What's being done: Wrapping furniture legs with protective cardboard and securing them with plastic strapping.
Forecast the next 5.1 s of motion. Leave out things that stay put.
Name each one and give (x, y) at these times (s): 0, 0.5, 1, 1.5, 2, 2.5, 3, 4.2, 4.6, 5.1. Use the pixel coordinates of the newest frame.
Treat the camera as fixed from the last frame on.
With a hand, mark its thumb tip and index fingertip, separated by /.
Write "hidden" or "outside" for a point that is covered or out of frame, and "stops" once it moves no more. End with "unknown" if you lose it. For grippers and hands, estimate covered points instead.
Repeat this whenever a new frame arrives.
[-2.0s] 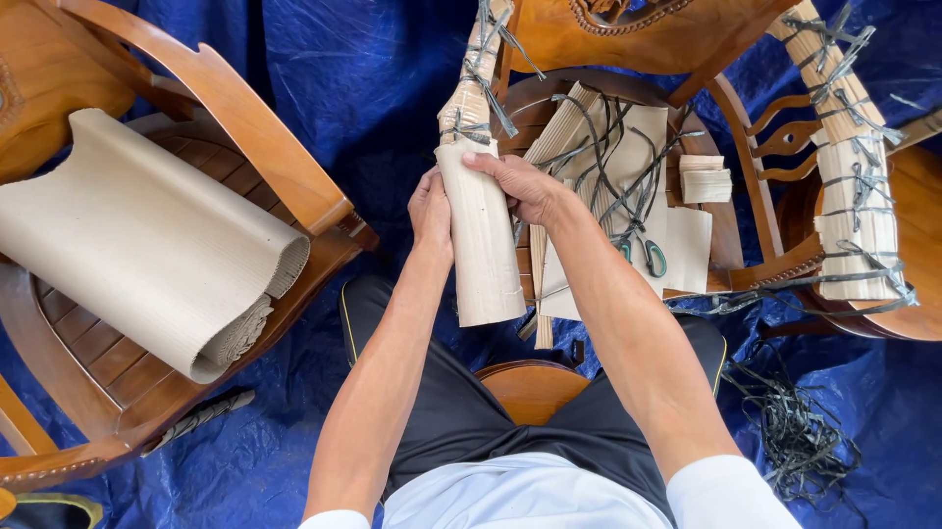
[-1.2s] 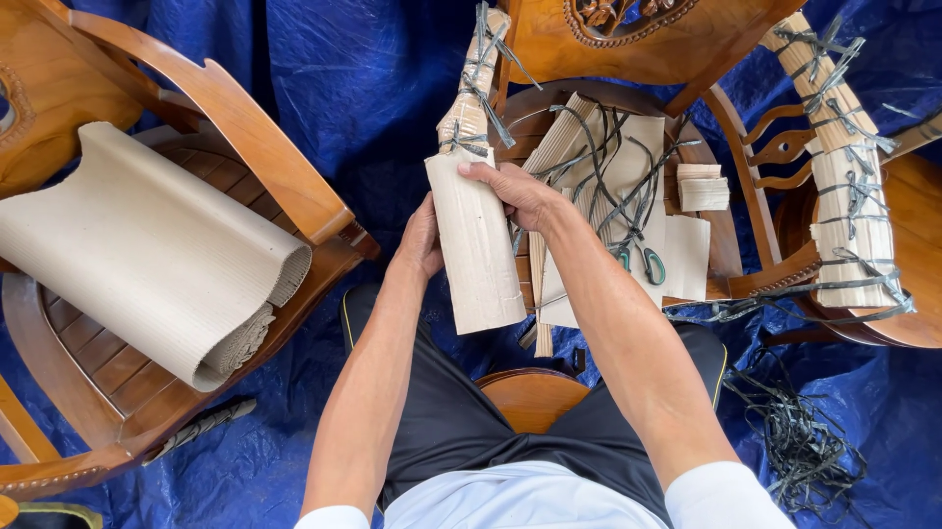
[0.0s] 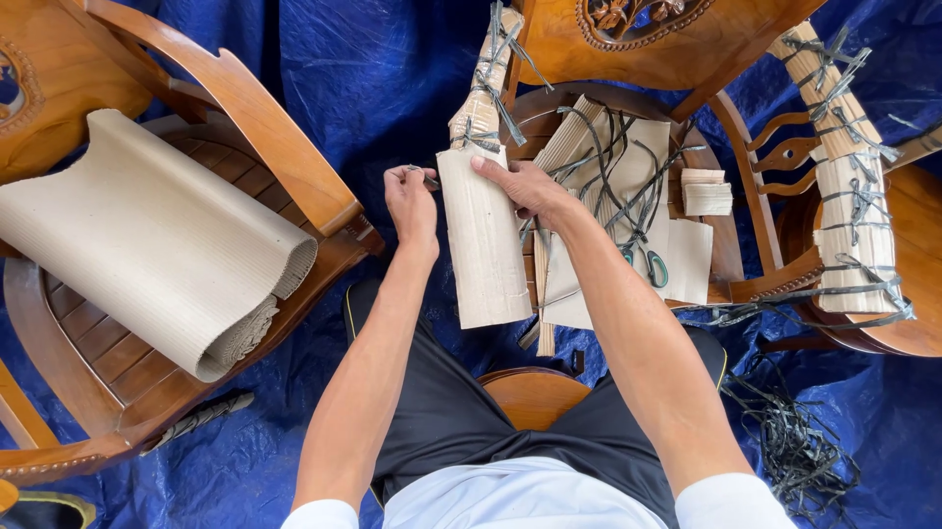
dark plastic strap: (419, 173) (508, 141) (516, 189) (472, 154) (458, 157) (471, 133) (458, 164) (460, 173) stops
left hand: (417, 168)/(418, 168) (439, 158)/(433, 158) (443, 154)/(437, 157) (442, 153)/(438, 158) (464, 156)/(460, 156) (473, 136)/(465, 130) (452, 173)/(460, 150) (426, 166)/(435, 170) (421, 163)/(426, 164) (428, 166)/(432, 168)
right hand: (474, 164)/(490, 184) (468, 164)/(504, 167) (511, 170)/(495, 159) (469, 167)/(472, 164) (458, 169)/(459, 161) (464, 146)/(464, 167) (459, 159)/(451, 160) (485, 169)/(488, 170) (503, 165)/(500, 173) (487, 175)/(485, 169)

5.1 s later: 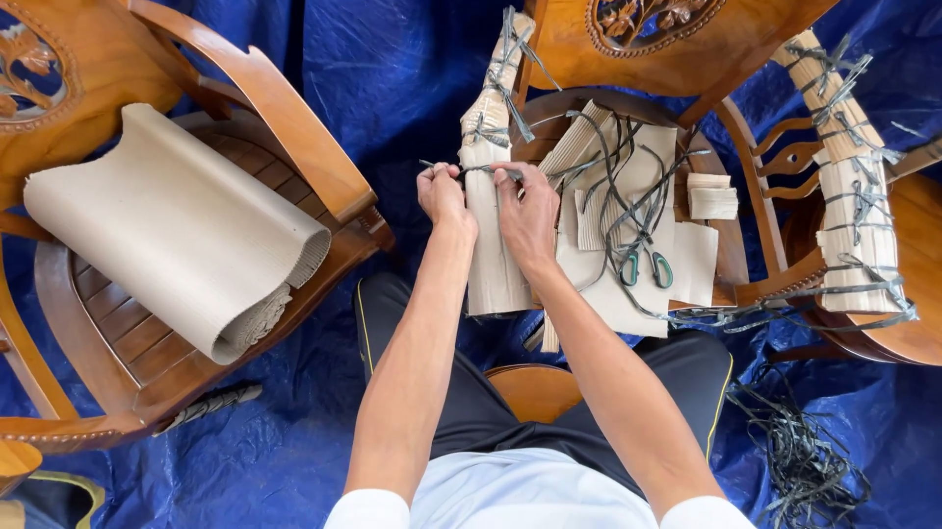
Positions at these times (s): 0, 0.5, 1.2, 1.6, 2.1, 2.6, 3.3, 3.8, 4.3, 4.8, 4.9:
dark plastic strap: (475, 168) (464, 173) (469, 151) (462, 167) (467, 161) (470, 165) (469, 166) (457, 161) (472, 166) stops
left hand: (440, 167)/(444, 169) (438, 171)/(443, 172) (469, 155)/(465, 144) (455, 171)/(453, 165) (469, 171)/(467, 157) (470, 166)/(465, 161) (478, 174)/(467, 172) (470, 177)/(464, 180) (468, 185)/(461, 187) (491, 202)/(450, 163) (505, 206)/(460, 161)
right hand: (499, 171)/(496, 166) (483, 163)/(482, 162) (472, 162)/(469, 163) (470, 152)/(471, 163) (472, 151)/(479, 155) (478, 162)/(487, 161) (481, 163)/(489, 169) (459, 163)/(471, 166) (474, 141)/(487, 145) (572, 209)/(574, 211) (563, 239)/(563, 238)

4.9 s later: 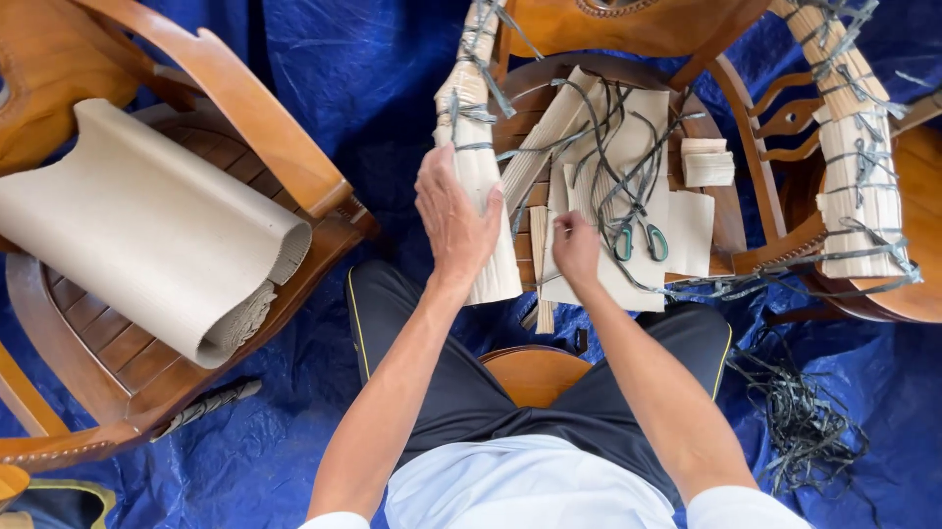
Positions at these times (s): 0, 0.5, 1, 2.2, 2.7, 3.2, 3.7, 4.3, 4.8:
dark plastic strap: hidden (508, 249) (549, 226) (579, 165) (513, 182) (445, 200) (440, 181) (465, 172) (457, 187)
left hand: (497, 190)/(447, 143) (503, 190)/(456, 145) (503, 193)/(456, 149) (422, 170)/(434, 163) (462, 188)/(469, 181) (430, 196)/(419, 177) (433, 169)/(393, 120) (466, 166)/(451, 124) (441, 178)/(447, 174)
right hand: (559, 221)/(559, 220) (510, 257)/(519, 254) (546, 233)/(552, 229) (588, 200)/(572, 209) (485, 204)/(486, 201) (532, 182)/(519, 181) (488, 176)/(483, 173) (462, 182)/(462, 185) (459, 178)/(464, 190)

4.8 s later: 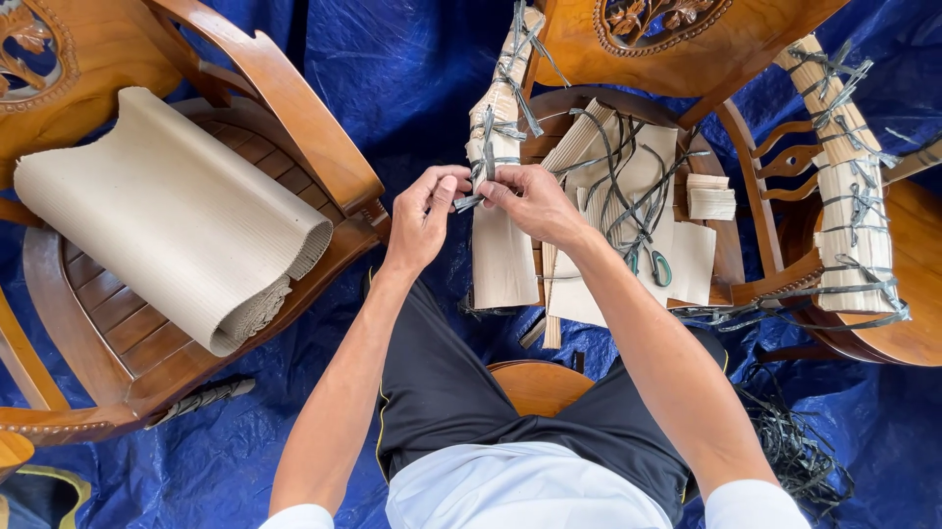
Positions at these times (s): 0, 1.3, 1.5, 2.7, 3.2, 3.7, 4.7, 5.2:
dark plastic strap: (478, 195) (499, 202) (499, 206) (471, 183) (475, 197) (479, 200) (483, 202) (489, 201)
left hand: (465, 186)/(470, 182) (445, 192)/(462, 195) (447, 192)/(459, 197) (470, 187)/(466, 193) (474, 199)/(467, 197) (465, 193)/(470, 178) (489, 196)/(470, 181) (479, 191)/(488, 182)
right hand: (481, 187)/(484, 199) (527, 196)/(524, 202) (534, 199)/(528, 203) (479, 184)/(481, 185) (478, 186)/(486, 199) (478, 202)/(485, 203) (495, 204)/(503, 193) (498, 197)/(500, 191)

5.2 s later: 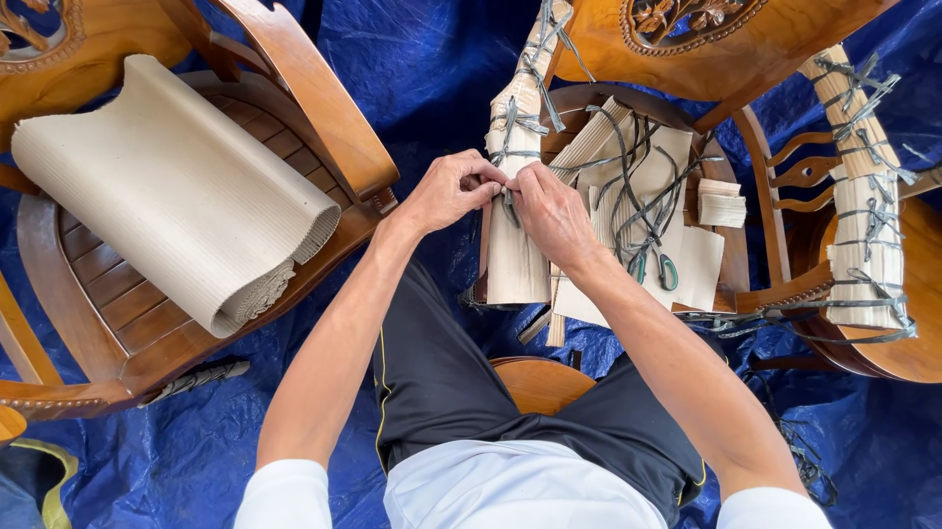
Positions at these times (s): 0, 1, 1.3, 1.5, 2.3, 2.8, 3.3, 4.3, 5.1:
dark plastic strap pieces: (605, 289) (605, 289) (605, 289) (613, 290) (661, 245) (757, 267) outside outside outside
left hand: (496, 186)/(506, 177) (490, 201)/(488, 195) (527, 246)/(491, 206) (539, 260)/(481, 209) (536, 259)/(482, 205) (472, 265)/(479, 263) (632, 292)/(623, 268) (662, 344)/(660, 337) (672, 363)/(662, 353)
right hand: (516, 193)/(519, 187) (540, 220)/(547, 208) (582, 268)/(585, 263) (574, 283)/(577, 275) (550, 241)/(545, 235) (592, 243)/(577, 247) (592, 337)/(587, 328) (666, 363)/(654, 358) (674, 365)/(650, 368)

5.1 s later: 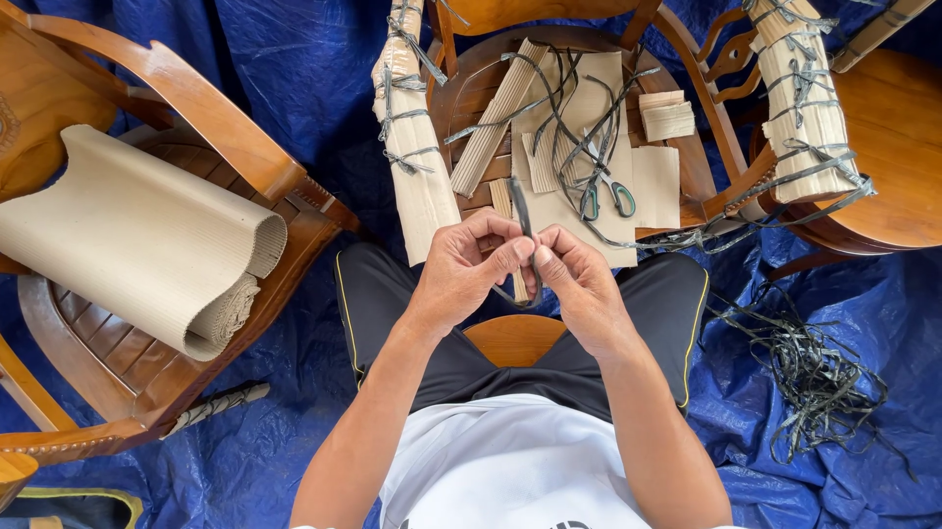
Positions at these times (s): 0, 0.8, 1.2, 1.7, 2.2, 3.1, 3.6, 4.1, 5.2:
dark plastic strap pieces: (525, 235) (528, 245) (532, 231) (527, 227) (539, 232) (529, 224) (521, 223) (521, 223) (538, 186)
left hand: (527, 243)/(528, 240) (505, 218)/(508, 216) (530, 240)/(519, 237) (512, 238)/(509, 240) (534, 258)/(529, 239) (513, 241)/(512, 236) (519, 230)/(513, 221) (514, 231)/(511, 222) (412, 118)/(418, 114)
right hand: (539, 248)/(526, 259) (541, 249)/(525, 270) (529, 233)/(534, 211) (528, 236)/(532, 223) (534, 232)/(552, 220) (537, 224)/(542, 216) (530, 228)/(532, 221) (524, 232)/(529, 229) (679, 191)/(678, 198)

